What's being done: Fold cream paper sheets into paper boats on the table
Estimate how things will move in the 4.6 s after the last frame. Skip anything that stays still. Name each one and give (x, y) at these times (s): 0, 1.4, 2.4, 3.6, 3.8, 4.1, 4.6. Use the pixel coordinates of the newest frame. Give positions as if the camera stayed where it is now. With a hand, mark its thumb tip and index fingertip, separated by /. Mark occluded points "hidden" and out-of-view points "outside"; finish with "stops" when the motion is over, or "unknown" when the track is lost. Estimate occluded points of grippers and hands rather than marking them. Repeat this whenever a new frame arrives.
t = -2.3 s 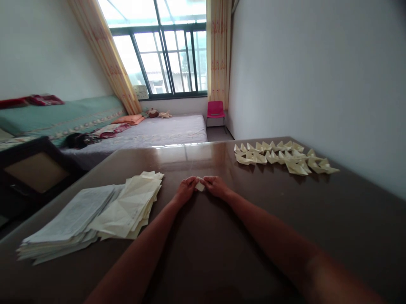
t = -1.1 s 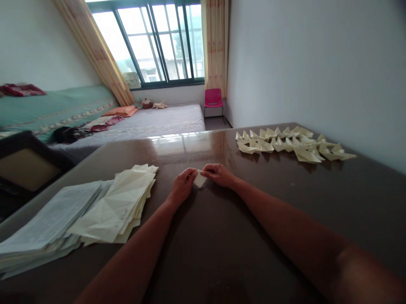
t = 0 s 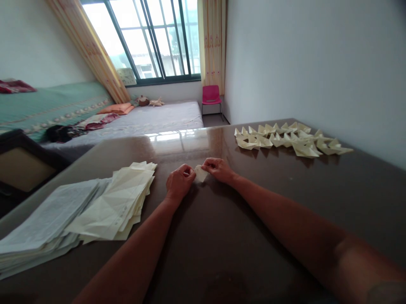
cream paper boat: (201, 174) (199, 169) (198, 161) (198, 166) (198, 166) (198, 168) (199, 170)
left hand: (192, 171)/(192, 172) (191, 169)/(191, 172) (192, 167)/(187, 163) (194, 168)/(186, 169) (194, 167)/(185, 169) (197, 169)/(189, 170) (200, 173)/(198, 170)
right hand: (203, 166)/(206, 171) (205, 163)/(207, 167) (208, 157)/(210, 158) (206, 164)/(209, 163) (205, 164)/(207, 161) (202, 171)/(201, 166) (204, 168)/(205, 166)

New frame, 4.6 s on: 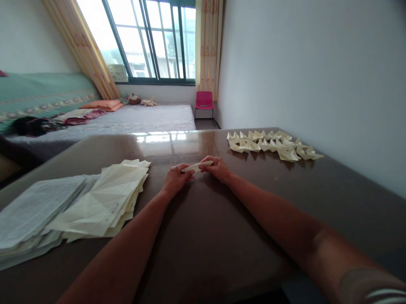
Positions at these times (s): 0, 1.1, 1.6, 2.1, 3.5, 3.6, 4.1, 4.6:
cream paper boat: (197, 166) (200, 169) (278, 163) (282, 158) stops
creased cream paper sheet: (101, 198) (101, 198) (101, 198) (101, 198) (101, 198) (118, 192) (142, 175) (203, 173)
left hand: (195, 171)/(193, 169) (195, 179)/(198, 165) (194, 176)/(197, 164) (195, 176)/(198, 170) (136, 174)/(130, 179) (139, 175)/(132, 179) (147, 155)/(148, 154) (197, 186)/(200, 170)
right hand: (200, 167)/(200, 165) (212, 170)/(212, 169) (285, 165)/(288, 167) (286, 157)/(290, 158) (207, 184)/(203, 184) (207, 183)/(203, 184) (207, 178)/(203, 176) (216, 176)/(208, 173)

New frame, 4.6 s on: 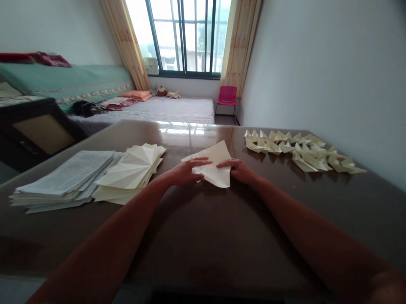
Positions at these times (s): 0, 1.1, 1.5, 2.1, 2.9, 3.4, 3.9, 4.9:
creased cream paper sheet: (211, 165) (230, 173) (233, 170) (220, 167) (220, 170) (218, 165) (218, 164) (226, 163)
left hand: (204, 178)/(209, 163) (113, 182)/(113, 168) (188, 177)/(196, 156) (205, 171)/(204, 175) (198, 181)/(207, 174) (201, 168)/(197, 160) (201, 171)/(204, 169) (218, 189)/(223, 177)
right hand: (225, 172)/(217, 167) (230, 172)/(226, 165) (229, 170)/(222, 164) (219, 168)/(221, 156) (227, 172)/(222, 172) (225, 164)/(227, 169) (223, 167)/(222, 157) (224, 164)/(222, 162)

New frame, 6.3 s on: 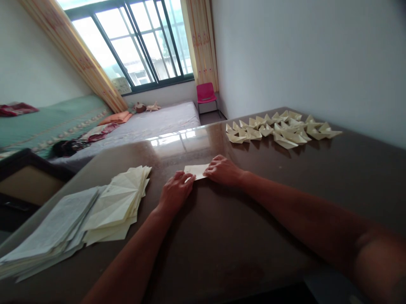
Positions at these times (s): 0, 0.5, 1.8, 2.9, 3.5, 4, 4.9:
creased cream paper sheet: (198, 172) (203, 181) (199, 175) (199, 173) (200, 174) stops
left hand: (192, 184)/(197, 178) (189, 187)/(199, 184) (185, 192)/(196, 187) (208, 196)/(205, 178) (199, 194)/(200, 185) (199, 186)/(195, 168) (193, 184)/(199, 181)
right hand: (209, 177)/(210, 179) (214, 181)/(208, 182) (206, 168)/(211, 169) (205, 179)/(203, 177) (216, 185)/(216, 186) (207, 175)/(207, 163) (204, 165)/(204, 163)

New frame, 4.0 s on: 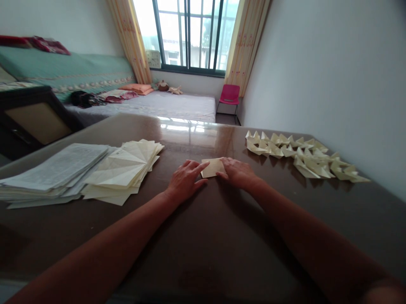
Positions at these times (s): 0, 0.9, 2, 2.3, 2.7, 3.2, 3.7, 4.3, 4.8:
creased cream paper sheet: (213, 167) (213, 170) (202, 163) (202, 163) (209, 174) (210, 173) (210, 175) (210, 172) (208, 172)
left hand: (207, 180)/(209, 162) (202, 177)/(208, 176) (199, 175)/(199, 176) (199, 176)/(200, 178) (200, 185)/(204, 186) (197, 185)/(206, 188) (196, 185)/(204, 189) (199, 189)/(208, 190) (198, 189)/(207, 191)
right hand: (218, 173)/(220, 162) (217, 163)/(217, 160) (204, 181)/(204, 178) (204, 181)/(204, 178) (221, 189)/(216, 188) (218, 184)/(221, 187) (218, 188)/(218, 188) (220, 174)/(220, 178) (216, 174)/(220, 176)

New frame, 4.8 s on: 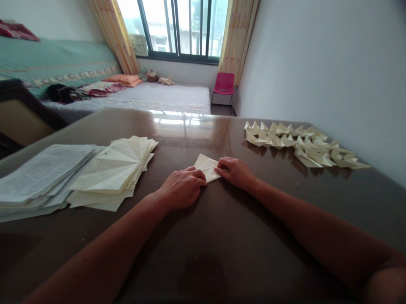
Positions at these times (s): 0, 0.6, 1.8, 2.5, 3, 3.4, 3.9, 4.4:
left hand: (198, 187)/(208, 188) (202, 187)/(213, 185) (204, 187)/(217, 183) (192, 182)/(201, 179) (201, 191)/(200, 195) (210, 199)/(214, 187) (208, 183)/(206, 185) (206, 175)/(204, 178)
right hand: (216, 169)/(221, 171) (216, 170)/(221, 171) (229, 180)/(225, 176) (222, 171)/(219, 171) (221, 180)/(216, 181) (222, 183)/(217, 185) (222, 194)/(217, 188) (215, 184)/(216, 182)

